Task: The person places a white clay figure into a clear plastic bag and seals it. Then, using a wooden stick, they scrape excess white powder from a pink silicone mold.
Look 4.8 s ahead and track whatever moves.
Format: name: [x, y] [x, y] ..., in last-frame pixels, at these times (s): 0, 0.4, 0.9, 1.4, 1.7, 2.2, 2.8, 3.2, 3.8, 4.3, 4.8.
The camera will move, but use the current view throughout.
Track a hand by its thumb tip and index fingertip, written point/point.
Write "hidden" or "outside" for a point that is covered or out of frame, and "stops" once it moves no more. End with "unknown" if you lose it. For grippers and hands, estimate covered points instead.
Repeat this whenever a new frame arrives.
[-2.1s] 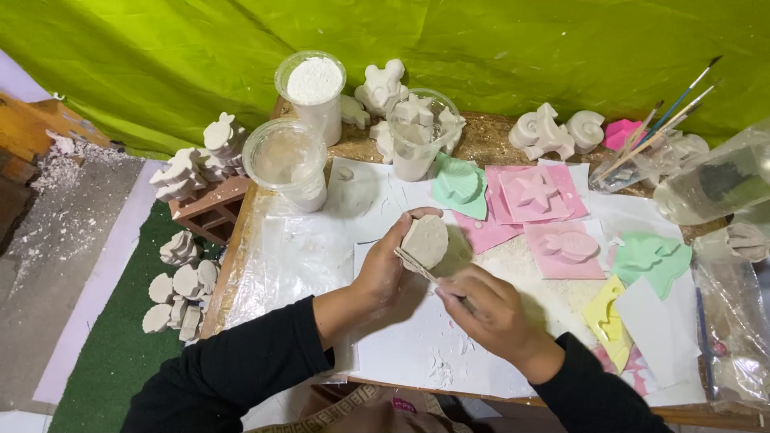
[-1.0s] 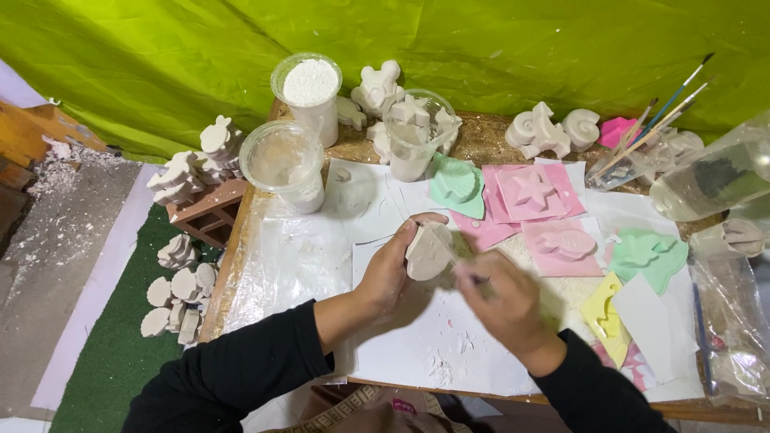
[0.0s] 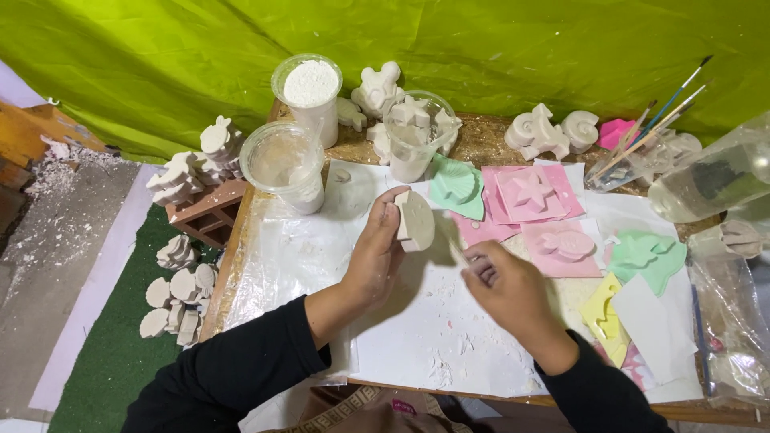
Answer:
white plaster seashell figure: [414, 221] [450, 258] [464, 261] [476, 263] [470, 274] [467, 275] [467, 276] [467, 276] [499, 287] [504, 291] [492, 293]
flat wooden stick: [460, 255] [455, 261] [449, 270] [443, 278] stops
clear plastic bag: [302, 274] [302, 274] [302, 274] [302, 274] [302, 274] [279, 309] [273, 308] [296, 319] [444, 307] [462, 279] [453, 296]
left hand: [389, 204]/[408, 189] [456, 275]/[447, 229] [476, 296]/[488, 267] [301, 243]/[285, 234] [294, 251]/[257, 235] [273, 251]/[277, 238] [280, 242]/[274, 216] [332, 251]/[329, 228] [442, 260]/[438, 224] [428, 238]/[418, 214] [423, 244]/[426, 224]
right hand: [465, 277]/[467, 257] [481, 258]/[461, 242] [453, 293]/[446, 264] [486, 263]/[471, 243] [465, 275]/[461, 256] [462, 278]/[459, 257] [460, 279]/[459, 258] [459, 280]/[458, 260] [493, 310]/[488, 275] [506, 317]/[488, 277] [489, 312]/[477, 278]

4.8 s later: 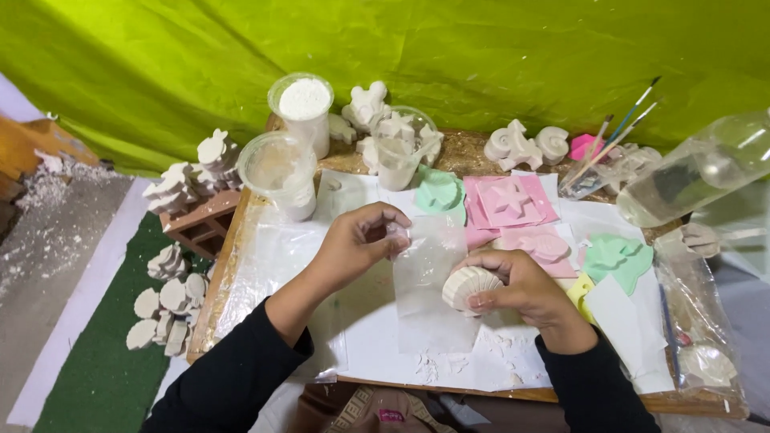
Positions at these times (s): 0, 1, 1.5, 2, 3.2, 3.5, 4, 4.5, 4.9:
white plaster seashell figure: [470, 289] [449, 216] [424, 213] [430, 230] [426, 249] [439, 242] [463, 230] [455, 230] [445, 220]
clear plastic bag: [431, 284] [426, 291] [418, 294] [420, 291] [410, 300] [429, 309] [428, 280] [428, 278] [426, 287]
left hand: [406, 244]/[408, 226] [406, 238]/[411, 238] [406, 248]/[408, 243] [401, 237]/[406, 230] [406, 245]/[405, 246] [417, 251]/[416, 248] [439, 207]/[438, 184] [446, 224]/[449, 210] [427, 204]/[429, 199]
right hand: [468, 306]/[457, 276] [438, 232]/[455, 200] [420, 228]/[433, 185] [426, 246]/[433, 213] [435, 261]/[434, 246] [446, 264]/[437, 251] [459, 224]/[460, 201] [451, 227]/[457, 211] [455, 214]/[450, 195]

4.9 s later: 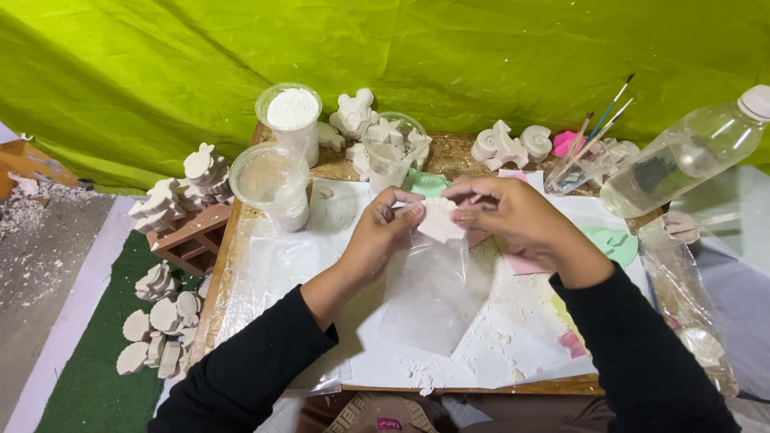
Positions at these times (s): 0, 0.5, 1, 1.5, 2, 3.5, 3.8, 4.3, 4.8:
white plaster seashell figure: [440, 221] [453, 245] [464, 247] [460, 257] [448, 243] [428, 261] [434, 282] [416, 257] [419, 237]
clear plastic bag: [427, 289] [447, 295] [462, 298] [453, 307] [434, 293] [428, 280] [434, 257] [435, 217] [449, 172]
left hand: [421, 206]/[422, 202] [430, 221]/[426, 224] [435, 237]/[439, 237] [436, 242]/[432, 243] [429, 230]/[437, 212] [432, 227]/[432, 230] [438, 225]/[435, 229] [444, 186]/[440, 192] [416, 252]/[410, 222]
right hand: [450, 215]/[443, 196] [466, 247]/[450, 218] [480, 243]/[463, 215] [474, 255]/[456, 229] [470, 247]/[457, 219] [472, 229]/[477, 232] [473, 216]/[473, 218] [417, 277]/[422, 249] [416, 260]/[429, 236]

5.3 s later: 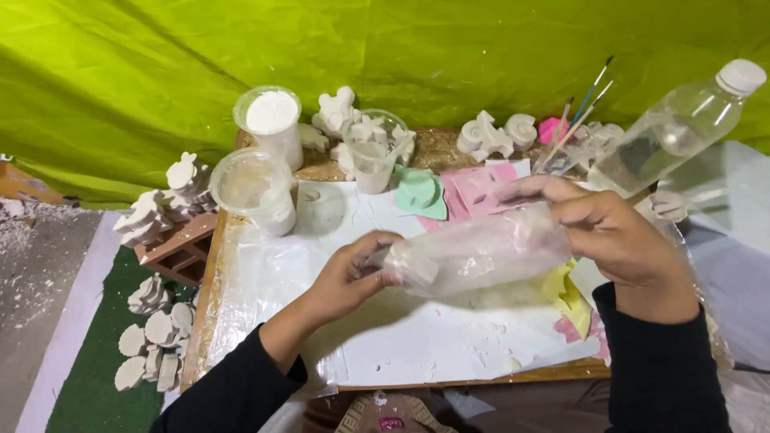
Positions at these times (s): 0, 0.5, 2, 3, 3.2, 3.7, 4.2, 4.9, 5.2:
white plaster seashell figure: [411, 265] [403, 260] [388, 253] [393, 252] [386, 257] [392, 263] [396, 273] [410, 270] [408, 270]
clear plastic bag: [478, 251] [466, 244] [458, 255] [453, 248] [460, 263] [453, 253] [442, 276] [439, 269] [436, 272]
left hand: [401, 276]/[407, 247] [390, 255]/[379, 244] [371, 240]/[370, 230] [378, 241]/[373, 233] [370, 239]/[369, 236] [378, 241]/[376, 238] [383, 245]/[379, 248] [389, 248]/[388, 253] [382, 247]/[379, 250]
right hand: [538, 239]/[518, 239] [557, 222]/[544, 217] [532, 276]/[549, 250] [519, 250]/[527, 205] [525, 230]/[549, 214] [498, 273]/[479, 265] [467, 289]/[448, 298] [438, 286]/[438, 260] [432, 290]/[432, 265]

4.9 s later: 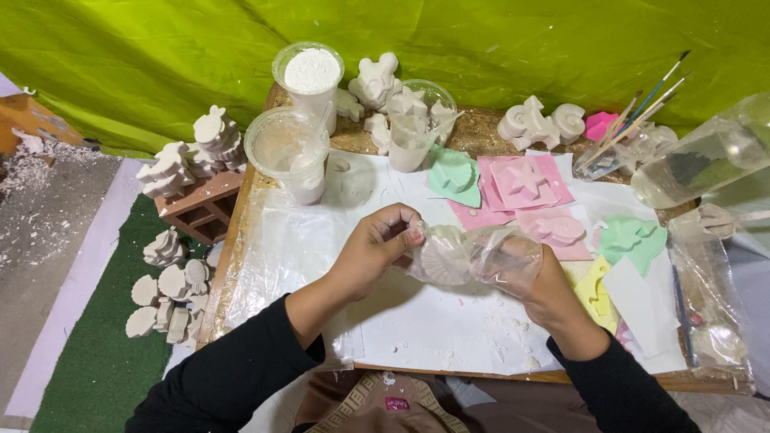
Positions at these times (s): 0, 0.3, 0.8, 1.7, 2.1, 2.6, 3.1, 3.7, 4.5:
white plaster seashell figure: [443, 255] [441, 254] [455, 244] [463, 249] [453, 249] [465, 243] [485, 263] [463, 262] [476, 261]
left hand: [424, 229]/[422, 235] [417, 227]/[412, 230] [427, 233]/[423, 229] [418, 231]/[413, 229] [408, 220]/[408, 221] [440, 257]/[429, 234] [429, 261]/[429, 236] [434, 243]/[440, 246] [432, 229]/[448, 229]
right hand: [471, 274]/[473, 248] [463, 278]/[466, 252] [481, 268]/[476, 250] [486, 275]/[488, 255] [473, 286]/[478, 261] [469, 274]/[473, 245] [499, 299]/[497, 246] [482, 289]/[481, 247] [498, 298]/[500, 252]

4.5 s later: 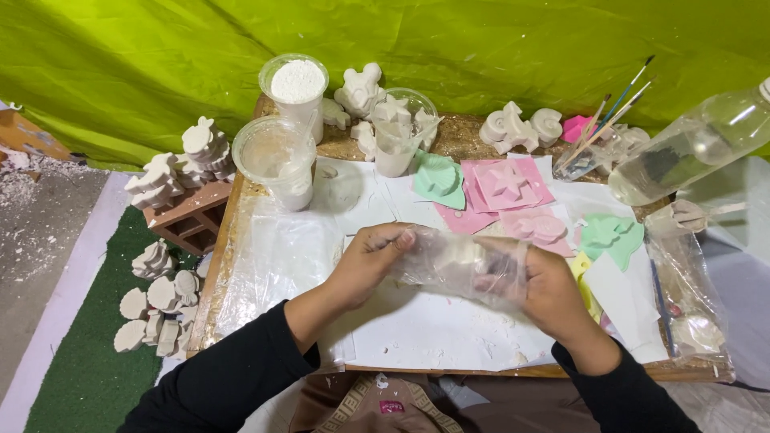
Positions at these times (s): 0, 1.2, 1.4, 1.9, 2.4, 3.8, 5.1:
white plaster seashell figure: [460, 260] [429, 243] [430, 238] [423, 248] [422, 254] [426, 241] [416, 246]
clear plastic bag: [460, 263] [447, 226] [446, 218] [455, 209] [447, 217] [475, 207] [470, 218]
left hand: [416, 231]/[432, 230] [417, 242]/[429, 231] [413, 247]/[424, 227] [418, 256]/[424, 227] [421, 260]/[427, 235] [399, 226]/[396, 234] [381, 215]/[395, 223]
right hand: [483, 295]/[483, 251] [492, 201]/[457, 178] [484, 229]/[463, 189] [483, 176]/[510, 214] [476, 170]/[489, 209] [441, 214]/[443, 199] [453, 224]/[444, 216]

